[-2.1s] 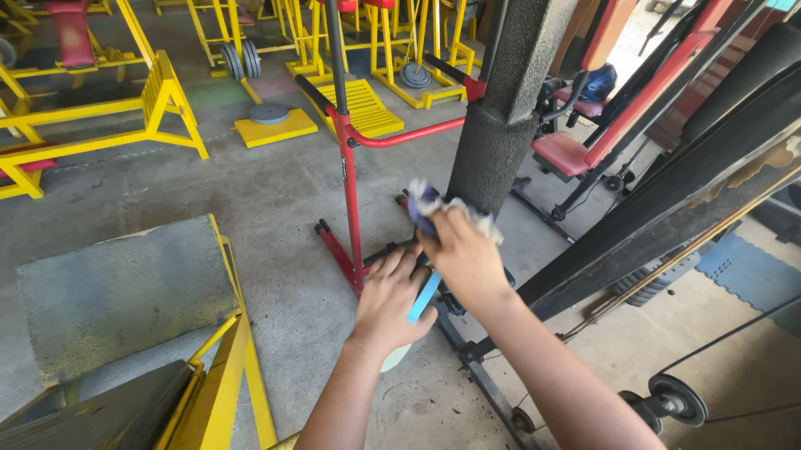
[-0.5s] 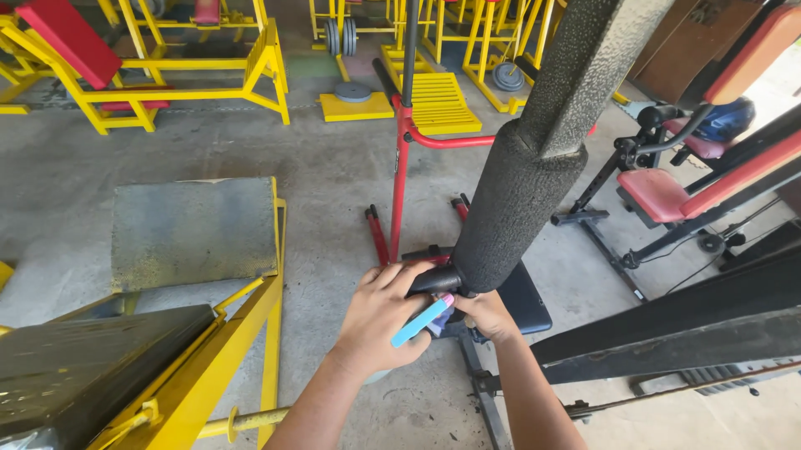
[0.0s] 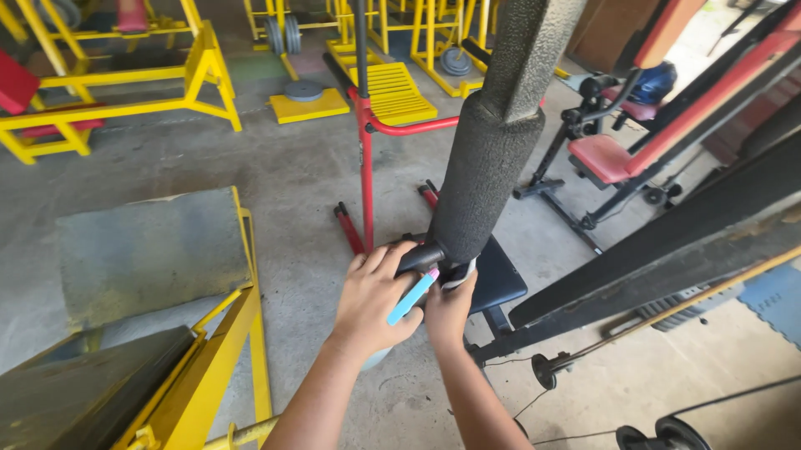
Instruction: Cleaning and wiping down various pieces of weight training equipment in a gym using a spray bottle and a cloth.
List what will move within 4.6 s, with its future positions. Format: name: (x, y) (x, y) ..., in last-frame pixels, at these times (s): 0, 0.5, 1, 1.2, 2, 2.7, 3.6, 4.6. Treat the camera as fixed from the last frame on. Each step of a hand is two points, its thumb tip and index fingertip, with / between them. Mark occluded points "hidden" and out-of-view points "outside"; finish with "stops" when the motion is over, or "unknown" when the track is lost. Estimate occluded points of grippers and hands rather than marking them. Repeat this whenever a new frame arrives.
spray bottle with blue trigger head: (389, 331) (395, 336) (404, 324) (409, 320) (412, 312) (426, 342) (393, 317) (405, 288)
white and blue cloth: (457, 276) (462, 275) (452, 288) (456, 290) (460, 265) (493, 291) outside outside
left hand: (415, 309)/(421, 283) (419, 317)/(423, 286) (425, 308)/(429, 281) (433, 305)/(438, 278) (435, 292)/(440, 271) (459, 319)/(471, 288) (428, 275)/(431, 265) (430, 265)/(437, 242)
right hand: (430, 280)/(460, 254) (438, 277)/(476, 259) (446, 281)/(443, 255) (449, 287)/(439, 262) (441, 270)/(463, 244) (493, 298)/(487, 284) (524, 32)/outside outside

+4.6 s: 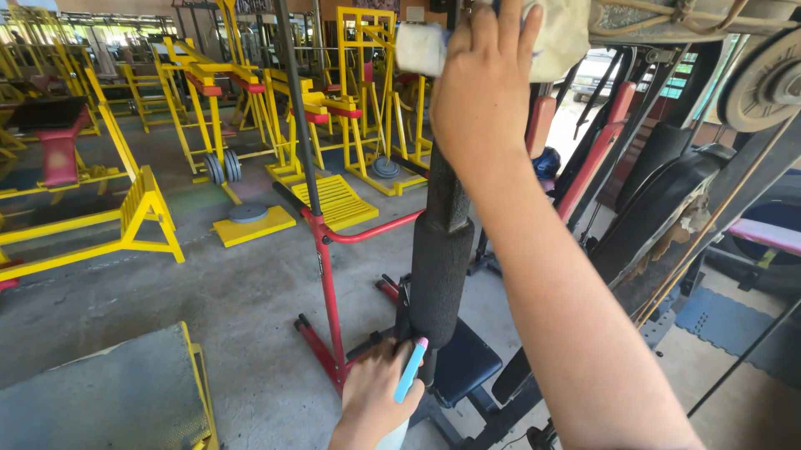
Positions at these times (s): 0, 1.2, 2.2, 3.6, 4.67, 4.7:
spray bottle with blue trigger head: (397, 406) (406, 416) (404, 424) (401, 444) outside outside
white and blue cloth: (501, 40) (533, 129) (460, 243) (459, 349) outside outside
left hand: (417, 376)/(418, 350) (428, 382)/(422, 344) (428, 390)/(416, 354) (426, 410)/(410, 364) outside outside
right hand: (455, 68)/(471, 24) (502, 160)/(511, 139) (454, 291)/(431, 235) (456, 384)/(459, 336) outside outside

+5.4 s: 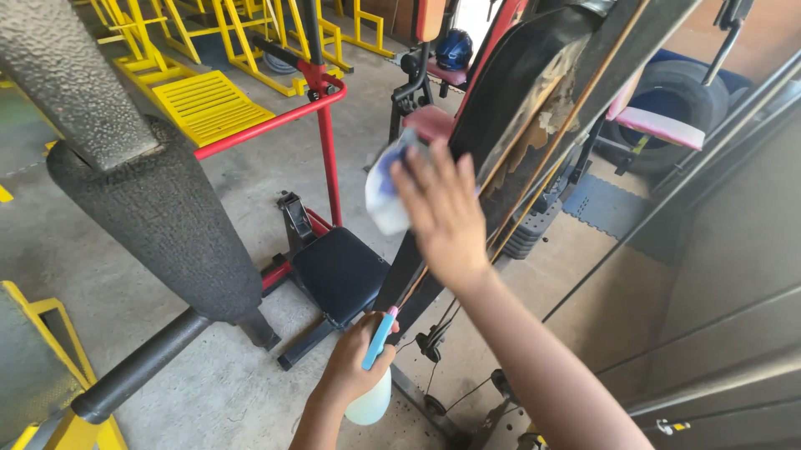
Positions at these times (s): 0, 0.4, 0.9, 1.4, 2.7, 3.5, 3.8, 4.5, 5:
spray bottle with blue trigger head: (370, 381) (357, 356) (338, 337) (326, 324) (347, 306) (328, 348) (321, 349) (331, 362) (331, 377)
white and blue cloth: (400, 181) (388, 282) (477, 77) (382, 241) (436, 162) (424, 246) (421, 224) (392, 330) (398, 314)
left hand: (389, 344)/(393, 329) (377, 324)/(383, 305) (364, 309)/(374, 298) (346, 295)/(357, 281) (368, 272)/(377, 264) (347, 305)/(353, 292) (344, 320)/(348, 313) (350, 335)/(357, 325) (365, 340)/(367, 335)
right hand: (423, 200)/(399, 163) (409, 297)/(389, 273) (453, 143)/(432, 99) (378, 275)/(365, 248) (430, 208)/(436, 158) (415, 294)/(417, 246) (410, 255)/(401, 215) (376, 345)/(369, 330) (424, 303)/(414, 300)

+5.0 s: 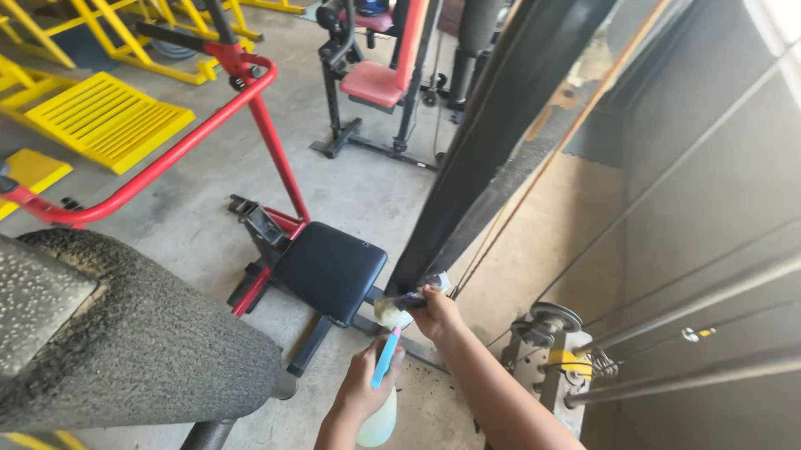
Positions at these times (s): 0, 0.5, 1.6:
spray bottle with blue trigger head: (378, 400) (387, 389) (430, 343)
white and blue cloth: (408, 304) (475, 275) (465, 341)
left hand: (400, 351)/(399, 344) (406, 343)/(408, 336) (450, 308)/(442, 292)
right hand: (431, 285)/(419, 284) (496, 288)/(478, 279) (487, 340)/(465, 327)

